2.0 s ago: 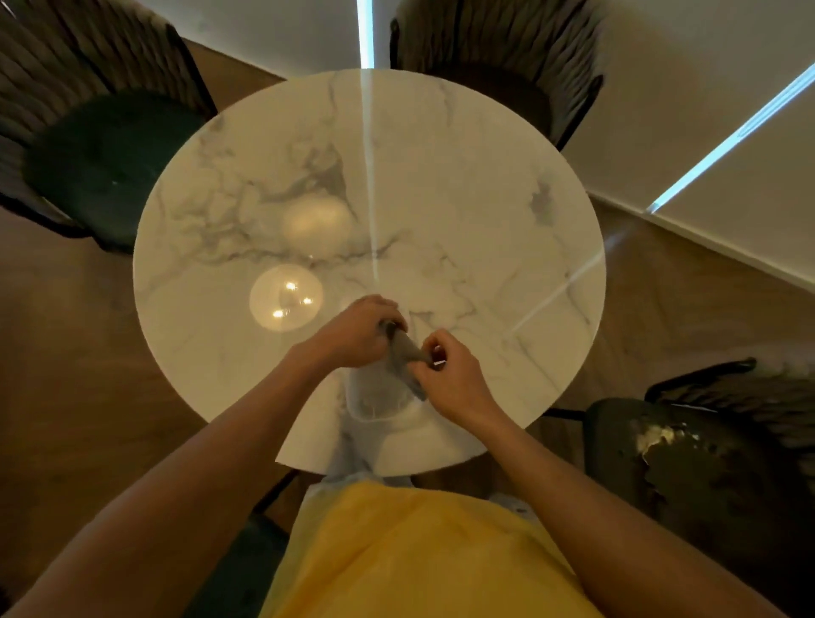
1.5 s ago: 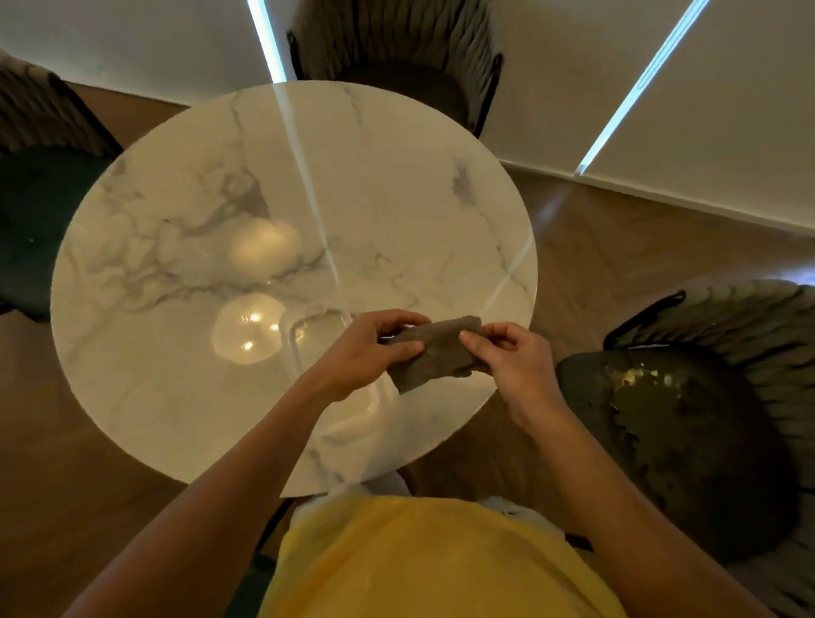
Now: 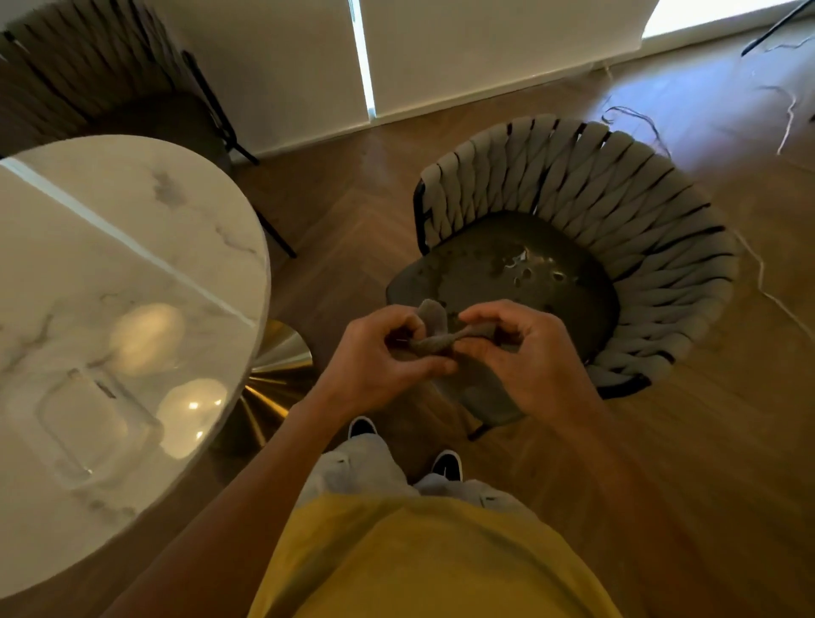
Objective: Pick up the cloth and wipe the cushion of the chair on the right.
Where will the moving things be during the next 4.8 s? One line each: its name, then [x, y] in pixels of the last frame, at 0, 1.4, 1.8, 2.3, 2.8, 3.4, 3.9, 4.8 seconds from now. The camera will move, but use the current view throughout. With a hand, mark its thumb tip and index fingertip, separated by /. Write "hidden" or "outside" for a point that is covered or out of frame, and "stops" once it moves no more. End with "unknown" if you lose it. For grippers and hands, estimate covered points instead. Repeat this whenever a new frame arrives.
small grey cloth: [439, 333] [472, 378] [485, 399] [482, 401] [552, 392] [467, 384] [550, 381] [529, 373]
left hand: [448, 362]/[428, 346] [467, 378]/[474, 378] [476, 401]/[484, 401] [457, 373]/[449, 369] [456, 375]/[433, 358] [450, 368]/[431, 360] [445, 373]/[424, 356] [458, 380]/[433, 360]
right hand: [458, 344]/[457, 319] [449, 383]/[477, 360] [478, 401]/[482, 386] [473, 416]/[480, 402] [546, 393]/[551, 391] [467, 396]/[465, 388] [549, 388]/[552, 383] [530, 382]/[530, 375]

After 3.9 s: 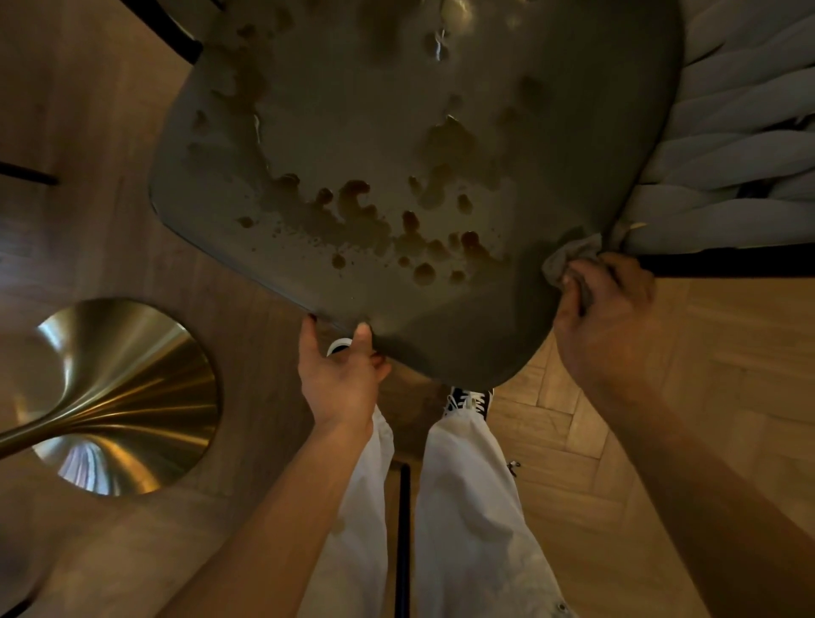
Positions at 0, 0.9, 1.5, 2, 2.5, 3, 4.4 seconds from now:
small grey cloth: [574, 261] [529, 263] [407, 306] [433, 286] [596, 199] [395, 296] [376, 290]
left hand: [363, 329]/[310, 307] [393, 338]/[330, 310] [373, 340]/[337, 319] [359, 317]/[298, 306] [360, 317]/[298, 297] [344, 322]/[329, 316] [330, 325]/[310, 311]
right hand: [578, 278]/[580, 264] [538, 283]/[533, 266] [407, 328]/[404, 318] [435, 314]/[429, 289] [601, 213]/[592, 189] [386, 336]/[383, 302] [369, 322]/[365, 295]

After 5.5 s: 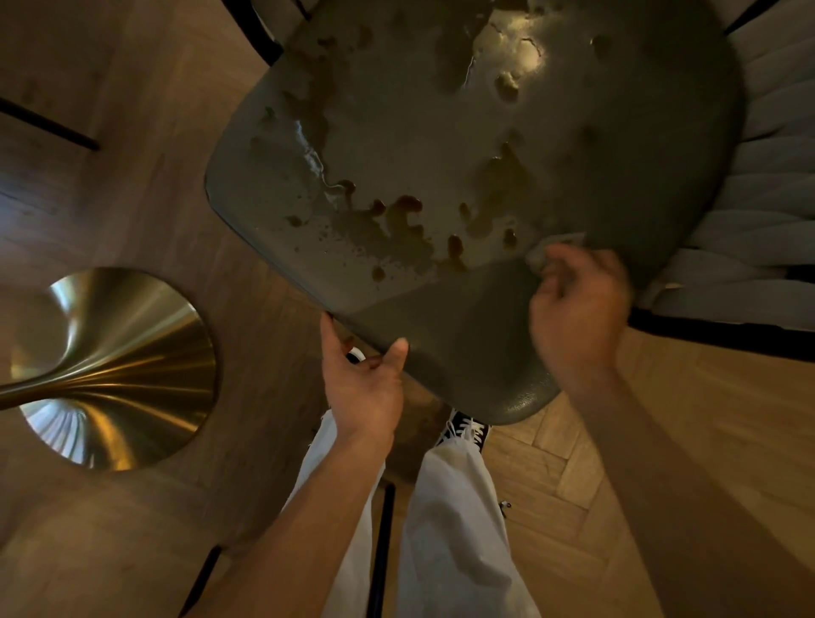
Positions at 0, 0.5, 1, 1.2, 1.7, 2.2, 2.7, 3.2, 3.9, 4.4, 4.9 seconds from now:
small grey cloth: [555, 252] [341, 314] [621, 225] [613, 222] [329, 292] [484, 245] [679, 203] [364, 265] [573, 206] [601, 196] [307, 273]
right hand: [555, 278]/[546, 247] [334, 334]/[324, 306] [624, 242]/[616, 218] [610, 239]/[602, 217] [314, 308]/[316, 285] [481, 265]/[472, 245] [672, 222]/[664, 212] [358, 300]/[353, 274] [581, 235]/[565, 214] [606, 230]/[593, 200] [302, 303]/[294, 278]

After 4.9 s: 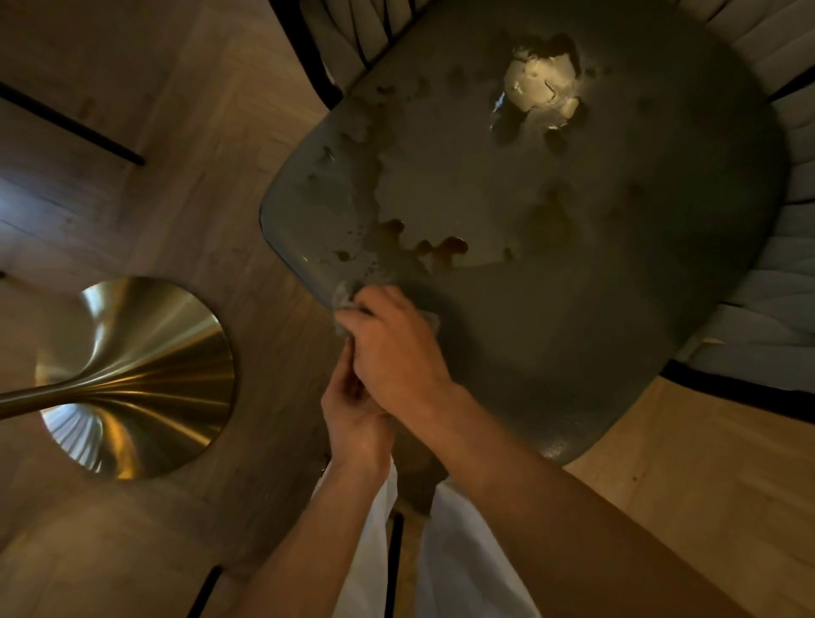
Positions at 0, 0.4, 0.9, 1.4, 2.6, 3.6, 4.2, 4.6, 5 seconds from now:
small grey cloth: [353, 306] [459, 272] [733, 233] [546, 247] [734, 220] [320, 284] [675, 203] [678, 199] [459, 233]
left hand: [383, 368]/[373, 338] [409, 339]/[347, 291] [409, 338]/[337, 292] [415, 337]/[337, 291] [406, 326]/[333, 275] [371, 367]/[369, 333] [390, 321]/[314, 264] [388, 322]/[309, 266] [390, 321]/[306, 267]
right hand: [346, 335]/[339, 310] [479, 303]/[456, 278] [726, 258]/[713, 239] [555, 282]/[542, 248] [732, 252]/[716, 229] [316, 313]/[306, 301] [682, 242]/[665, 219] [678, 220]/[663, 204] [475, 258]/[455, 239]

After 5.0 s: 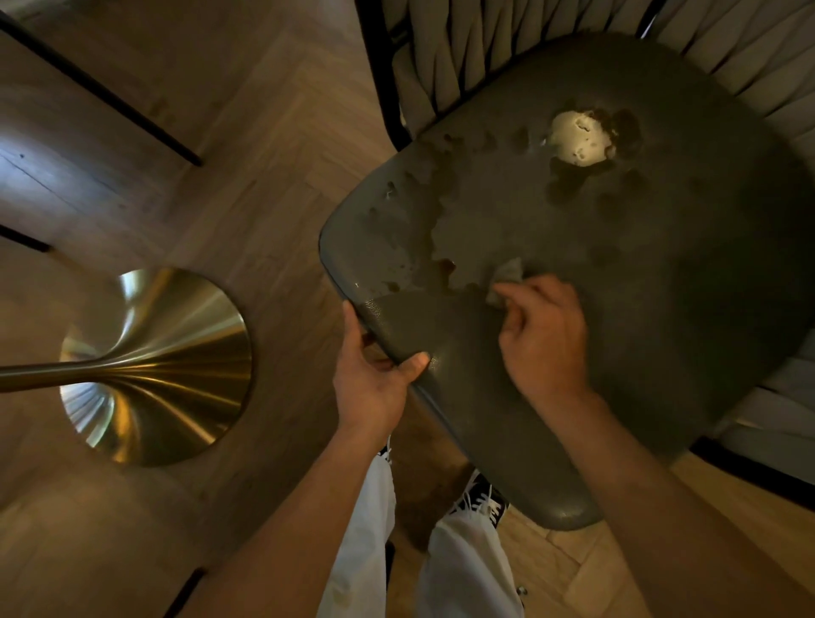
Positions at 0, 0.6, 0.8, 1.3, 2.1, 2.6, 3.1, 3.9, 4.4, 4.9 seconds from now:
small grey cloth: [507, 282] [383, 294] [504, 274] [679, 261] [372, 276] [704, 272] [381, 253] [653, 252] [387, 235] [396, 222]
left hand: [428, 356]/[355, 292] [408, 345]/[376, 302] [403, 333]/[340, 278] [400, 330]/[341, 277] [380, 323]/[362, 286] [395, 303]/[346, 248] [383, 312]/[343, 259] [376, 274]/[329, 226] [362, 293]/[335, 237] [355, 273]/[322, 230]
right hand: [519, 308]/[502, 286] [392, 320]/[377, 304] [519, 300]/[499, 283] [684, 290]/[667, 271] [382, 305]/[367, 288] [701, 285]/[702, 266] [382, 283]/[370, 263] [651, 264]/[654, 249] [387, 270]/[376, 244] [398, 251]/[390, 236]

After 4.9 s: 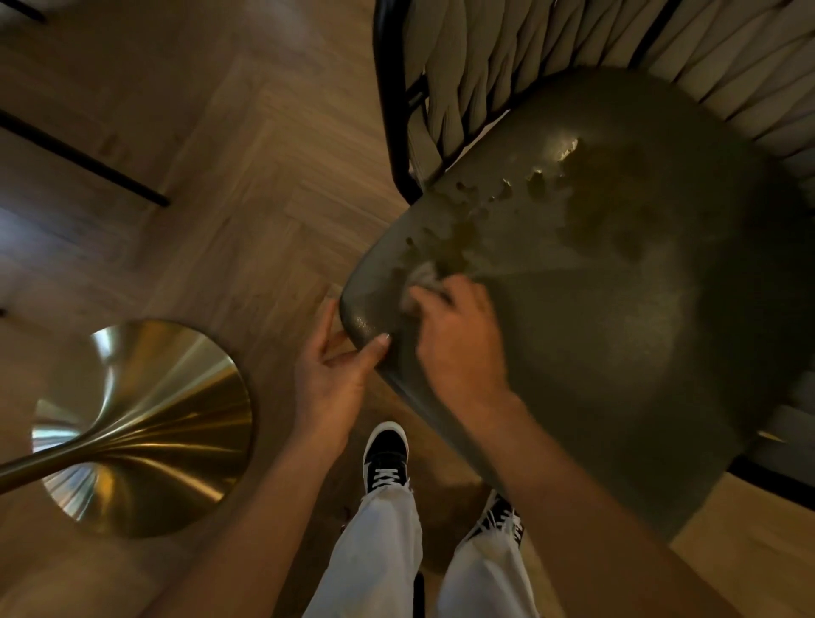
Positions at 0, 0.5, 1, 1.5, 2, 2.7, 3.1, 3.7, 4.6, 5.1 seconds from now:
small grey cloth: [422, 284] [707, 279] [390, 282] [461, 264] [640, 261] [424, 239] [675, 261] [406, 222] [725, 285] [437, 197]
left hand: [386, 344]/[340, 297] [396, 334]/[344, 280] [365, 316]/[346, 285] [370, 311]/[341, 269] [398, 314]/[346, 261] [399, 317]/[352, 267] [418, 306]/[361, 243] [405, 301]/[363, 242] [428, 273]/[390, 210] [413, 272]/[390, 212]
right hand: [429, 316]/[416, 298] [704, 302]/[705, 281] [394, 307]/[382, 289] [472, 287]/[456, 269] [638, 283]/[638, 255] [430, 269]/[415, 248] [675, 287]/[670, 260] [404, 254]/[396, 227] [717, 311]/[720, 284] [425, 230]/[423, 205]

